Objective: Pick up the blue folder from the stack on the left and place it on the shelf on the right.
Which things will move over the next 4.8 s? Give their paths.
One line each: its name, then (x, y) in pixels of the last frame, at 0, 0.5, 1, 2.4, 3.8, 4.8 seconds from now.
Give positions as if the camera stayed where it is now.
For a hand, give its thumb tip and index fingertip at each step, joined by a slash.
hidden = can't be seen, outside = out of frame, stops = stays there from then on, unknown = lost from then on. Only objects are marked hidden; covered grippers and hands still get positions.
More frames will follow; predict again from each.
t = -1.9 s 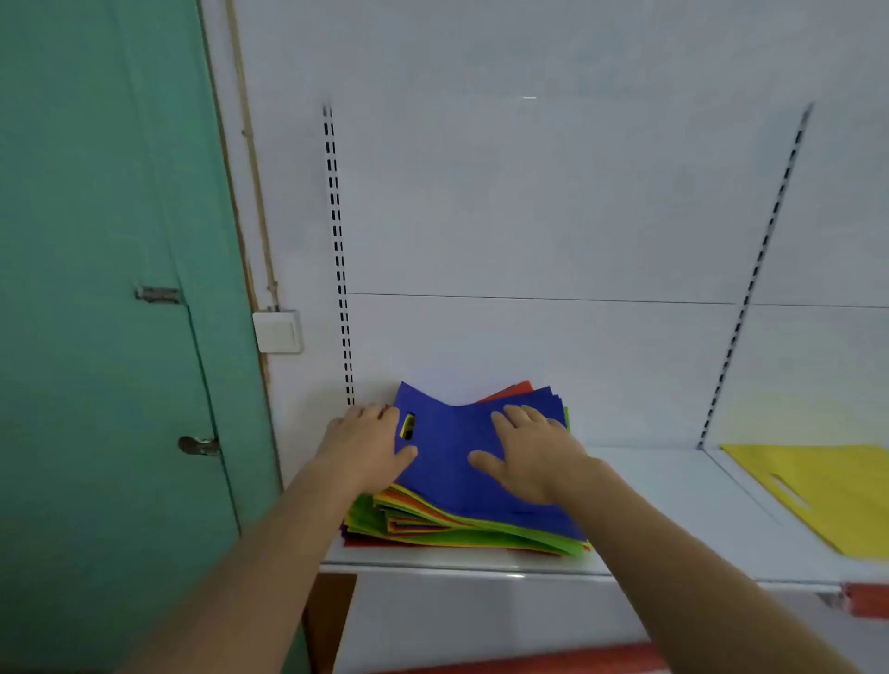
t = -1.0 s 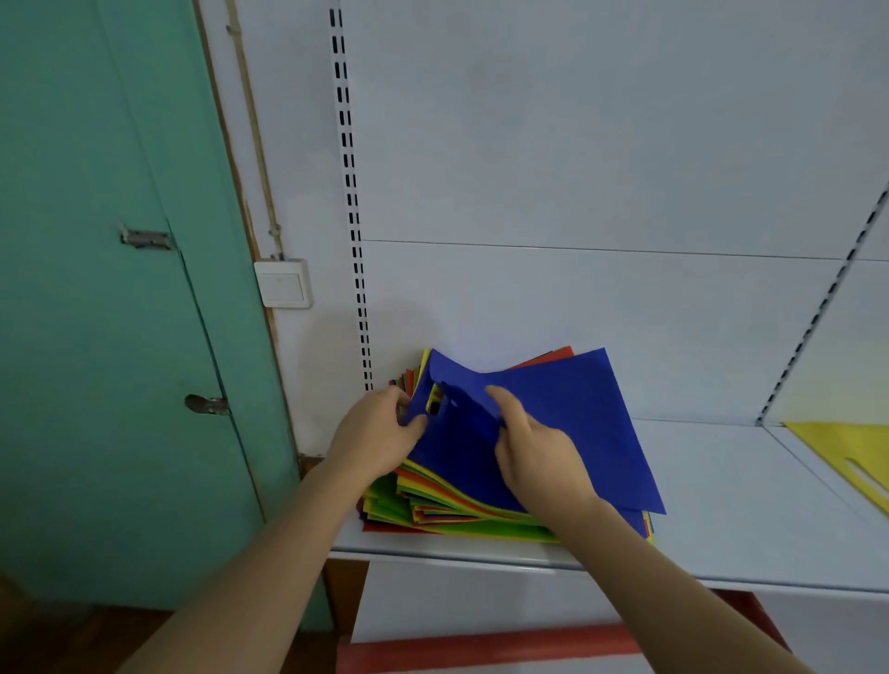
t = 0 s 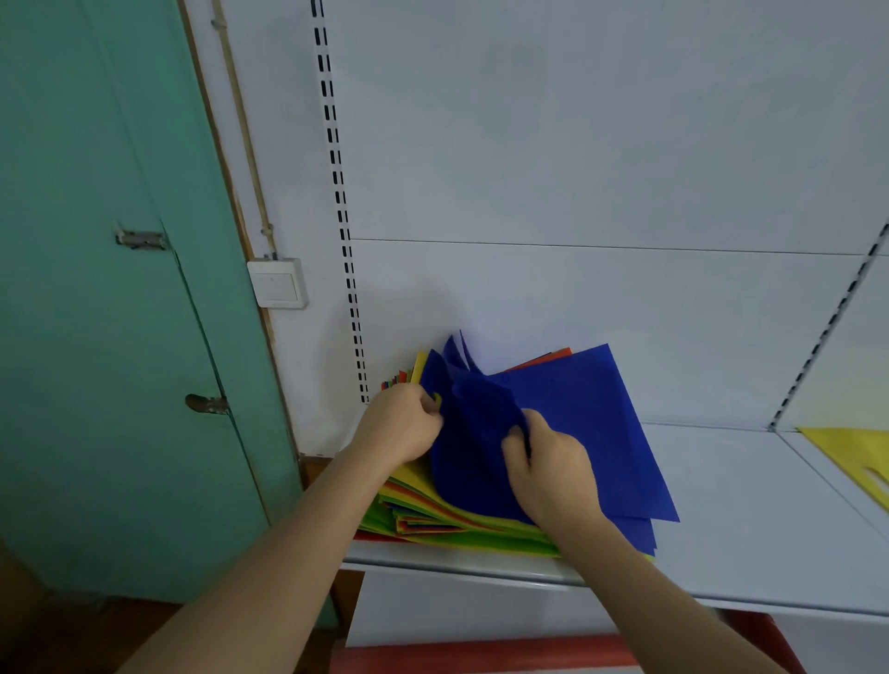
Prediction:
blue folder bag: (542, 438) (550, 440) (541, 447) (756, 421) outside outside
left hand: (434, 416)/(440, 412) (446, 420)/(437, 407) (448, 420)/(447, 424) (594, 382)/(597, 365) outside outside
right hand: (513, 430)/(510, 420) (489, 476)/(495, 484) (635, 464)/(632, 469) outside unknown

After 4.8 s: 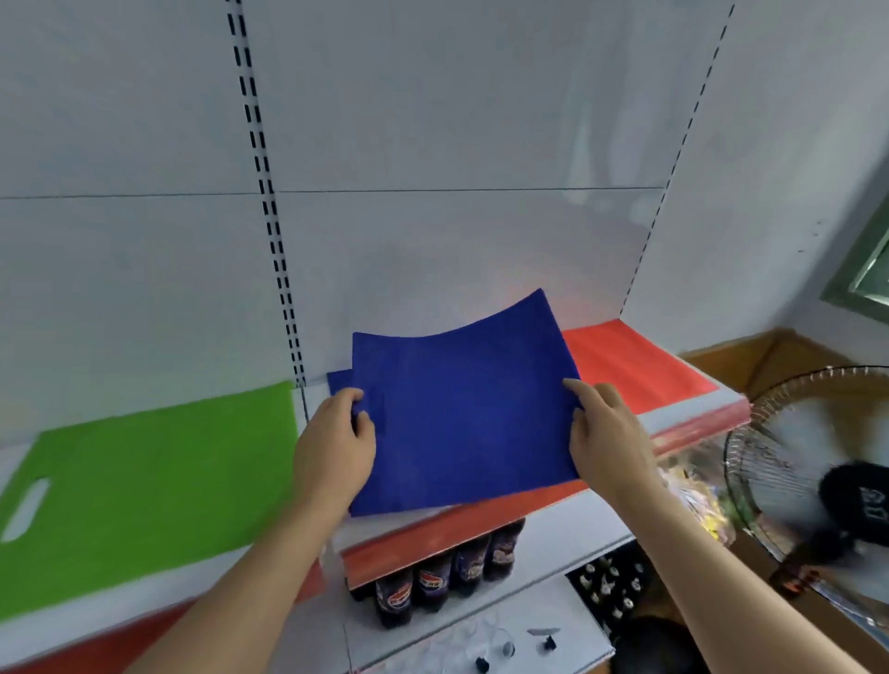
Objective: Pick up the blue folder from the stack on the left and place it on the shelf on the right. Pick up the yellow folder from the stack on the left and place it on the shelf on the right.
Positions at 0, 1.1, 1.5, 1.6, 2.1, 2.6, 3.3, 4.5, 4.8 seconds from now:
blue folder bag: (465, 413) (439, 411) stops
left hand: (361, 414)/(358, 395) (340, 431)/(330, 429) (350, 423)/(322, 421) (339, 439)/(297, 426) (13, 626)/outside unknown
right hand: (586, 418)/(572, 385) (512, 411)/(519, 415) (485, 406)/(487, 373) (457, 415)/(457, 375) (165, 568)/(179, 467) outside unknown

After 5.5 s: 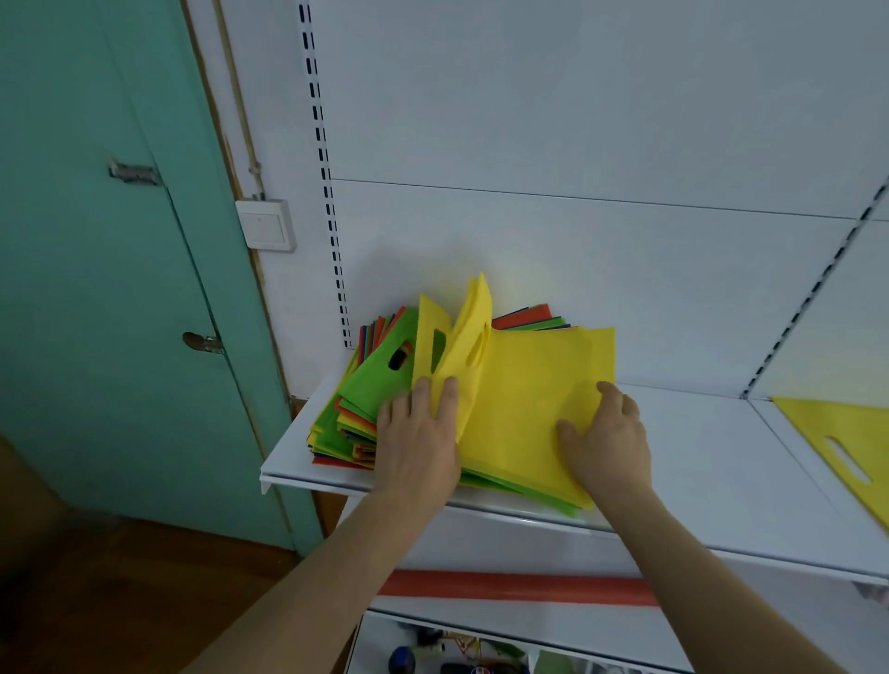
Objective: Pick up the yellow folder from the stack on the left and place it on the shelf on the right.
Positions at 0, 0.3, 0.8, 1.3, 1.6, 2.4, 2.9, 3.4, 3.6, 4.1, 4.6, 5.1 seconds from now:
yellow folder bag: (525, 400) (539, 400) (552, 381) (571, 321) (573, 326) outside outside (857, 483) (826, 473) (798, 465) (800, 441) (800, 441)
left hand: (451, 437)/(451, 381) (479, 399)/(451, 388) (465, 391)/(444, 376) (461, 331)/(465, 324) (453, 326)/(460, 308) (803, 438)/(818, 411) (886, 475)/(888, 445) (832, 465)/(818, 441) (814, 466)/(796, 443) (852, 480)/(788, 463) (846, 484)/(784, 447) (712, 533)/(651, 485)
right hand: (566, 430)/(601, 394) (616, 426)/(626, 414) (652, 392)/(645, 376) (659, 366)/(675, 364) (703, 388)/(730, 357) outside outside outside outside outside outside (839, 526)/(813, 466)

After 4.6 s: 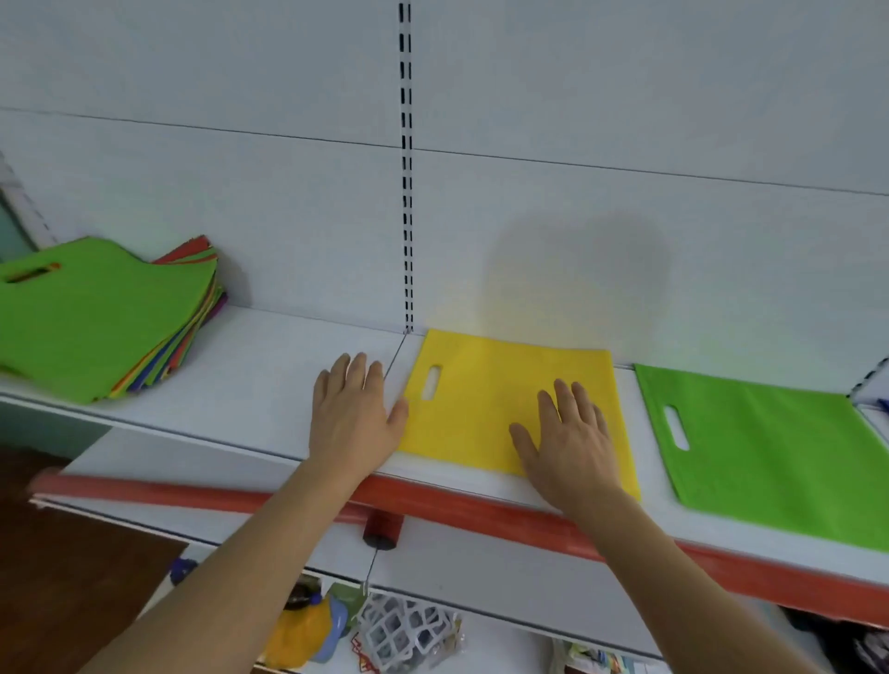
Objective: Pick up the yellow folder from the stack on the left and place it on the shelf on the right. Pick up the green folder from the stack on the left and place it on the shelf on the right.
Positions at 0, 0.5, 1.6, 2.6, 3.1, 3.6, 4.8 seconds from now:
green folder bag: (97, 313) (97, 313) (97, 313) (110, 309) (97, 230) (76, 244) (638, 638)
left hand: (400, 401)/(373, 369) (184, 422)/(158, 382) (40, 323)/(20, 295) (45, 297)/(50, 302) (58, 282)/(41, 231) (51, 252)/(59, 227) (482, 467)/(513, 429)
right hand: (516, 425)/(545, 394) (289, 420)/(334, 377) (95, 334)/(142, 322) (223, 350)/(255, 325) (213, 288)/(207, 290) (222, 304)/(216, 284) outside

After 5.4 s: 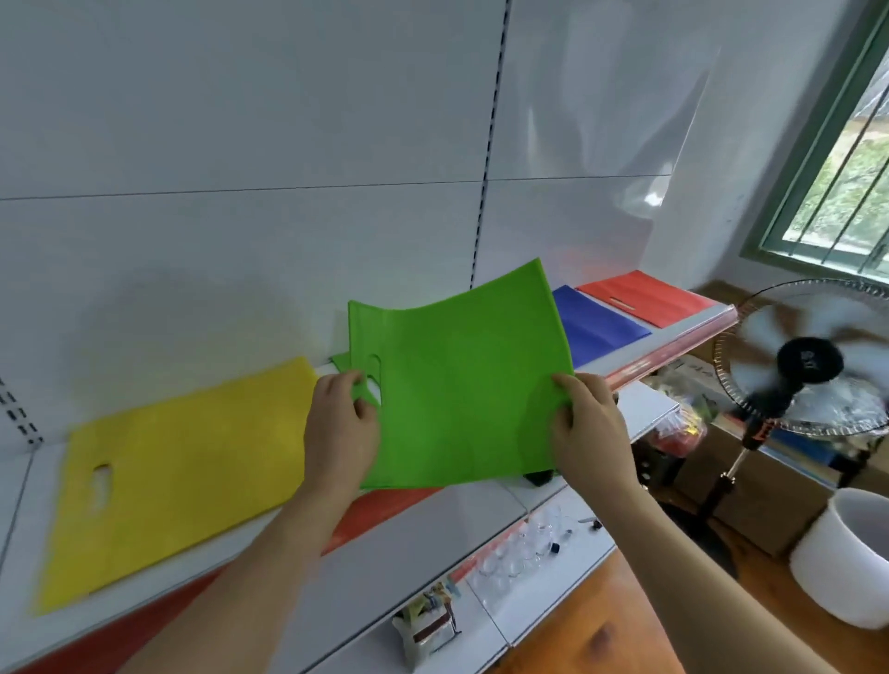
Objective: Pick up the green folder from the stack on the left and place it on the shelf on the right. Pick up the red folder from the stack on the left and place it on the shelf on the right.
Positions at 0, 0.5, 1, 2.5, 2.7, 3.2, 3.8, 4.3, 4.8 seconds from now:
green folder bag: (458, 389) (446, 379) (435, 380) (362, 383) stops
left hand: (358, 404)/(359, 375) (373, 408)/(358, 389) (372, 407)/(355, 404) outside outside unknown
right hand: (571, 419)/(560, 384) (528, 369)/(517, 344) (498, 377)/(500, 362) (134, 601)/(154, 507) outside outside outside outside outside

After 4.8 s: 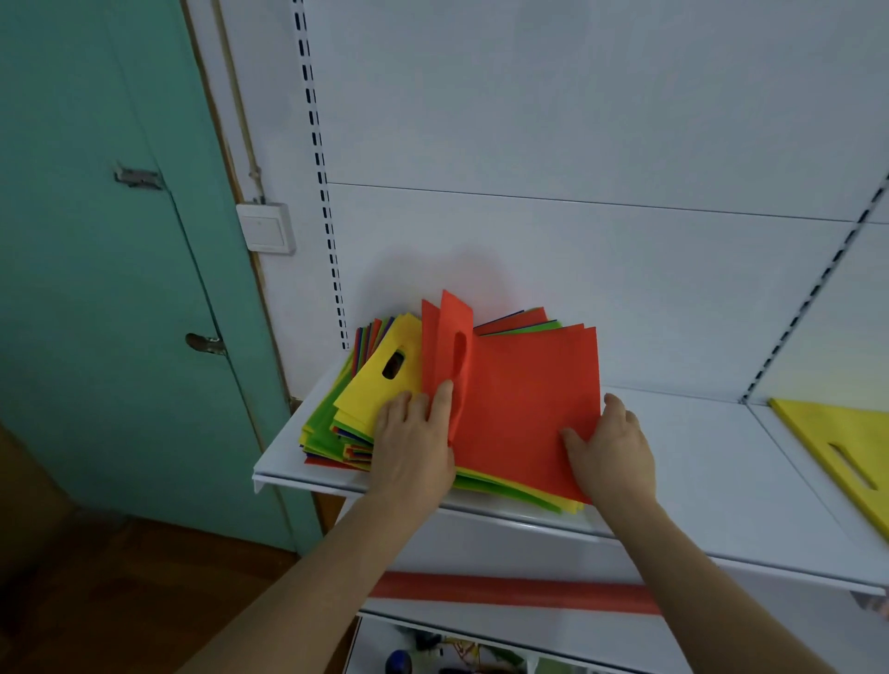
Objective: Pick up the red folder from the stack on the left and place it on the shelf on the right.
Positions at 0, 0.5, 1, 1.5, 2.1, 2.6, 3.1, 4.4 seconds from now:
red folder bag: (517, 403) (543, 373) (569, 337) (658, 389) outside outside outside outside
left hand: (449, 441)/(446, 381) (463, 408)/(436, 367) (439, 350)/(455, 335) (510, 360)/(510, 327) outside outside outside outside
right hand: (568, 435)/(601, 415) (659, 408)/(647, 401) (679, 409)/(679, 396) (821, 469)/(832, 459) outside unknown

